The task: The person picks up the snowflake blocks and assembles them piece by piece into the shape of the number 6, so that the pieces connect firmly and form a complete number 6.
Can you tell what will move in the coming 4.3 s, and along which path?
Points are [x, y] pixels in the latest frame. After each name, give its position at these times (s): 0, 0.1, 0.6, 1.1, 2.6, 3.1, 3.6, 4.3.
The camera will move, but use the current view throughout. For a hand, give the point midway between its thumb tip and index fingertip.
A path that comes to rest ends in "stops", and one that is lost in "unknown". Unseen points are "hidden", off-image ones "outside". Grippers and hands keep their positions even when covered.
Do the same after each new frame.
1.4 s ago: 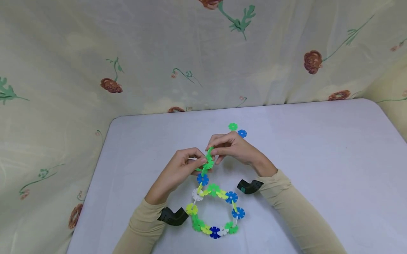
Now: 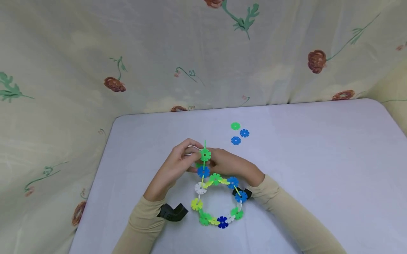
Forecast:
green snowflake block: [205, 145] [205, 145] [206, 146] [205, 145] [209, 142] [211, 139] [220, 146] [216, 150]
green snowflake block: [199, 164] [199, 164] hidden hidden [220, 145] [223, 142] hidden hidden
left hand: [206, 149] [206, 149] [207, 147] [206, 149] [210, 152] stops
right hand: [209, 164] [209, 163] [211, 162] [213, 161] [206, 147] [211, 141] [220, 146] [215, 152]

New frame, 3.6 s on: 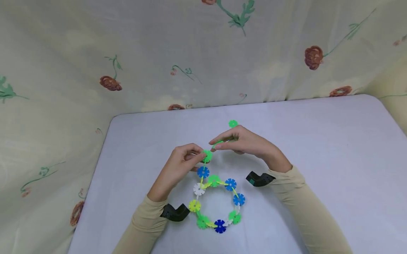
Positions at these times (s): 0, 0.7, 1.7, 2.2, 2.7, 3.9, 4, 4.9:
green snowflake block: [218, 144] [213, 148] [209, 148] [212, 147] [210, 149] [207, 148] stops
green snowflake block: hidden hidden [220, 145] [230, 147] [221, 139] [213, 143] stops
right hand: [218, 144] [212, 150] [209, 148] [225, 138] [221, 134] [215, 140] [215, 141] [227, 131]

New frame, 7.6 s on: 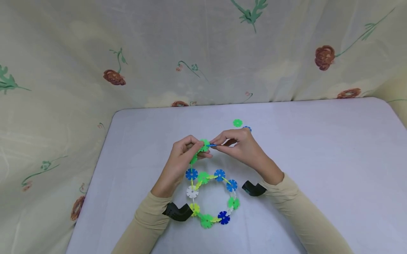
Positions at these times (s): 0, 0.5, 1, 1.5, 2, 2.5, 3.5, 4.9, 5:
blue snowflake block: [247, 128] [247, 130] [248, 132] [224, 141] [220, 142] stops
green snowflake block: [238, 123] [238, 123] [238, 123] [238, 123] [238, 123] [238, 123] [238, 124] [231, 144] [231, 144]
right hand: [217, 147] [245, 129] [247, 132] [227, 140] [225, 143] [222, 143] [240, 125] [231, 143] [231, 143]

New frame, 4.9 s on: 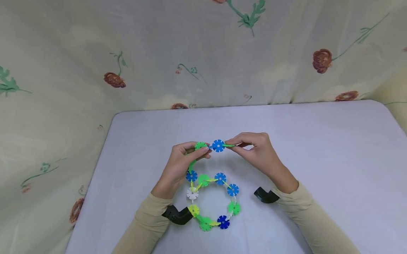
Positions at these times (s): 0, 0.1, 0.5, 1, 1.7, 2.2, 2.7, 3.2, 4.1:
multicolored snowflake block assembly: [203, 181] [203, 181] [205, 181] [205, 182] [207, 181] [208, 181] [219, 169] [220, 164] [220, 164]
green snowflake block: [201, 147] [201, 147] [201, 147] [201, 147] [203, 147] [203, 145] [215, 137] stops
blue snowflake block: [211, 147] [210, 148] [211, 148] [210, 148] [211, 145] [210, 144] [221, 135] stops
blue snowflake block: [218, 145] [218, 145] [218, 146] [218, 147] [219, 143] [218, 143] [228, 134] stops
green snowflake block: [230, 145] [230, 145] [230, 145] [228, 147] [229, 142] [228, 142] [237, 134] stops
left hand: [212, 146] [212, 146] [213, 147] [213, 146] [211, 142] [211, 141] [218, 133] [222, 131] [204, 145]
right hand: [230, 145] [230, 145] [230, 146] [229, 146] [229, 179] [233, 183] [243, 174] [244, 169] [249, 170]

